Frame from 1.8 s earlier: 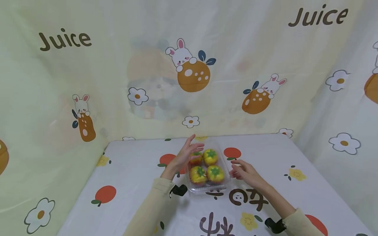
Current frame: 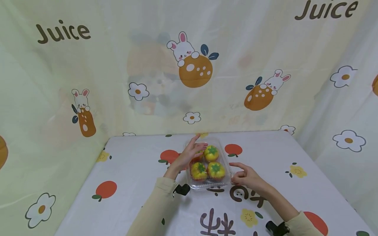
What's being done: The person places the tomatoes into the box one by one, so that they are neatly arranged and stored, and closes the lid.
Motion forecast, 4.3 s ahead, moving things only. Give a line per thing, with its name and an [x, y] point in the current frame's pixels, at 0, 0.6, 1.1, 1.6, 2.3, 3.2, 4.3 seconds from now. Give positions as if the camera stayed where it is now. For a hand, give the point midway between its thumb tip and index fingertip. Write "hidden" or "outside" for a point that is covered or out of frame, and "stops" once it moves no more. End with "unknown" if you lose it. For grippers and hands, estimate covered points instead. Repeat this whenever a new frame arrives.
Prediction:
left hand: [208, 138] [209, 140] [211, 142] [214, 144] [217, 155] [219, 159] [218, 159]
right hand: [235, 169] [236, 168] [235, 168] [236, 169] [234, 164] [221, 134] [221, 140]

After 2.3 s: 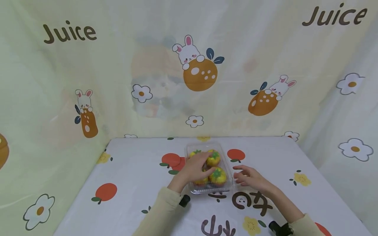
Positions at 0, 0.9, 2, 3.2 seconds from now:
right hand: [238, 170] [224, 139] [223, 144] [223, 145]

